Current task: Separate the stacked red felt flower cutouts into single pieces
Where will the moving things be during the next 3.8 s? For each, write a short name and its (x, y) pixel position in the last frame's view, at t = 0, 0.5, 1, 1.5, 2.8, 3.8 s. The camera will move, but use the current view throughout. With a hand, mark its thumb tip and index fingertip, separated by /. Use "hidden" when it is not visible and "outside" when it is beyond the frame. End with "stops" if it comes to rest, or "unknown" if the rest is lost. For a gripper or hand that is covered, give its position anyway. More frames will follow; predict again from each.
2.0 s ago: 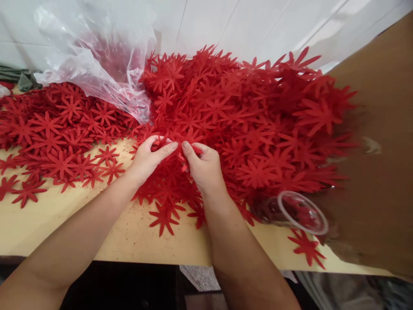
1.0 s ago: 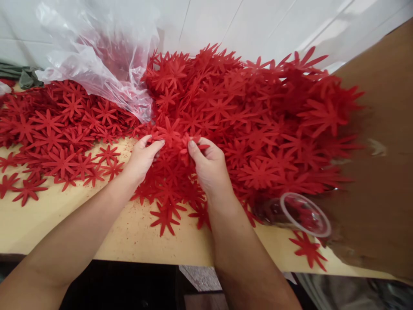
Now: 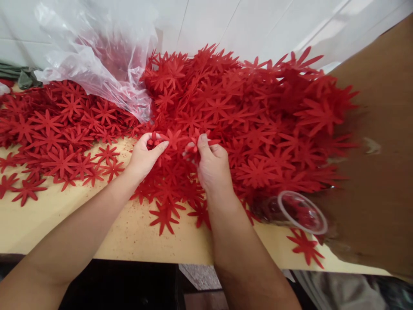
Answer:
stack of red felt flower cutouts: (187, 144) (195, 140) (191, 145) (182, 147) (168, 145) (182, 149)
left hand: (167, 144)/(162, 141) (165, 145)/(164, 134) (154, 143)/(163, 133) (184, 149)/(181, 145) (167, 136)/(164, 139) (180, 152)/(180, 144)
right hand: (202, 133)/(194, 148) (196, 135)/(190, 151) (194, 135)/(191, 145) (179, 147)/(180, 142) (175, 150)/(180, 146) (192, 139)/(199, 138)

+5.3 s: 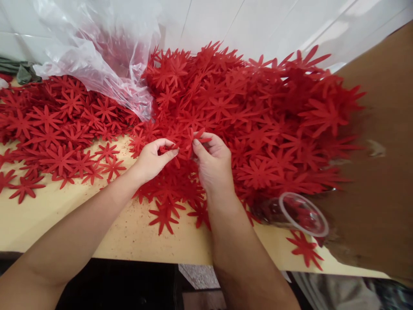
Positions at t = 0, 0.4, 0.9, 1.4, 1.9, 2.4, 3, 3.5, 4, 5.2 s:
stack of red felt flower cutouts: (186, 146) (184, 150) (176, 144) (183, 146) (169, 147) (181, 143) (177, 145) (172, 148) (186, 146) (191, 142)
left hand: (179, 151)/(176, 151) (185, 145)/(178, 150) (166, 136)/(161, 140) (183, 145)/(180, 139) (164, 136)/(163, 139) (181, 146)/(178, 139) (170, 138)/(171, 135) (181, 142)/(174, 153) (180, 149)/(180, 153) (173, 154)/(181, 143)
right hand: (192, 138)/(195, 141) (189, 138)/(192, 156) (180, 147)/(182, 148) (189, 138)/(193, 157) (172, 153)/(175, 154) (184, 142)/(186, 155) (182, 143)/(183, 135) (171, 152)/(174, 143) (194, 138)/(198, 142) (199, 134)/(199, 143)

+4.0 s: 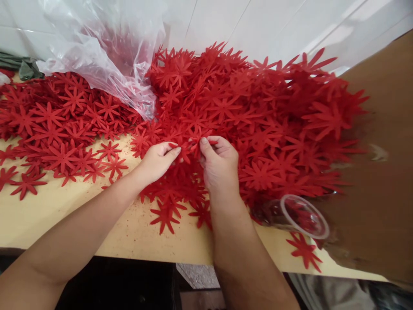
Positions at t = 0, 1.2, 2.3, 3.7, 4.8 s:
stack of red felt flower cutouts: (189, 146) (195, 142) (180, 154) (197, 146) (182, 144)
left hand: (183, 149)/(184, 153) (176, 154)/(184, 143) (186, 138)/(171, 156) (161, 134)/(159, 132) (181, 146)/(174, 142)
right hand: (197, 138)/(201, 143) (203, 134)/(202, 143) (178, 151)/(182, 153) (199, 140)/(204, 132) (188, 143)/(195, 147)

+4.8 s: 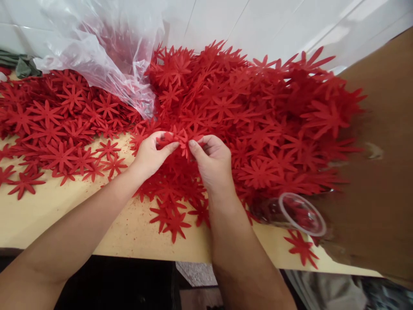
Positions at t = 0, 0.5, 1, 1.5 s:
stack of red felt flower cutouts: (181, 142) (181, 144) (176, 139) (174, 147)
left hand: (181, 144)/(174, 141) (167, 137)/(164, 135) (176, 146)/(176, 137) (177, 147)/(173, 148)
right hand: (188, 141)/(194, 146) (191, 140)/(195, 143) (182, 143)/(184, 138) (180, 144)/(179, 145)

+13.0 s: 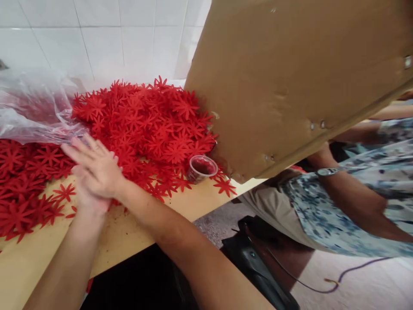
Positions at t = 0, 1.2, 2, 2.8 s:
right hand: (71, 176)/(68, 148) (188, 171)/(194, 171) (92, 181)/(93, 160) unknown

